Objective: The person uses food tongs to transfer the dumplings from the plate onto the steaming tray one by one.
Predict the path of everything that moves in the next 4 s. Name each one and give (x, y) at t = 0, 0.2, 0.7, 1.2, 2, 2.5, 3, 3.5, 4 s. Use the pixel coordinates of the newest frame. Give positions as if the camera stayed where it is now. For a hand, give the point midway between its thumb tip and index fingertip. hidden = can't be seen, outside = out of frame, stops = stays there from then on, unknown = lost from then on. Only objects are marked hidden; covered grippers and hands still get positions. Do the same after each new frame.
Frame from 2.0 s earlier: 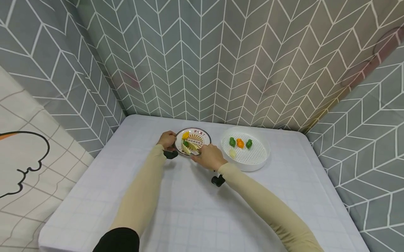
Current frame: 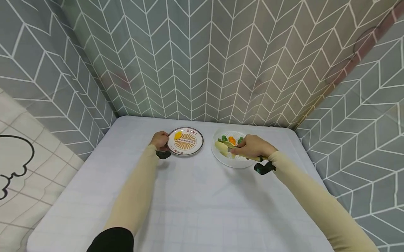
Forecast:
yellow food tongs: (233, 150) (240, 150) (247, 153) (248, 156) (251, 158) (245, 150) (207, 148) (190, 150) (185, 148)
green dumpling: (220, 141) hidden hidden hidden (232, 151) stops
right hand: (233, 155) (238, 154) (247, 157) (247, 160) (250, 163) (242, 156) (206, 155) (191, 157) (185, 154)

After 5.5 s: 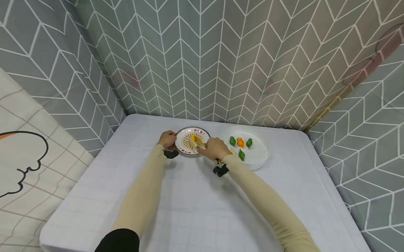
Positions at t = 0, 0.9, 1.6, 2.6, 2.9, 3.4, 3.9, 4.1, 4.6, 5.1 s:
yellow food tongs: (201, 146) (216, 145) (231, 137) (259, 140) (264, 143) (265, 152) (265, 154) stops
yellow dumpling: (193, 138) (206, 138) (218, 130) (246, 132) (251, 135) (252, 144) (252, 147) stops
right hand: (202, 153) (214, 151) (230, 144) (258, 145) (264, 147) (265, 154) (266, 157) stops

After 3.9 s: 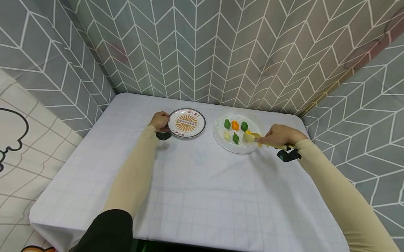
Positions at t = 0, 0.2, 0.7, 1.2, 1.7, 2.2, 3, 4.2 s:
yellow food tongs: (261, 140) (261, 140) (259, 141) (259, 141) (261, 140) (265, 128) (219, 117) (190, 127)
right hand: (261, 143) (262, 144) (261, 145) (260, 145) (264, 145) (266, 135) (220, 122) (193, 131)

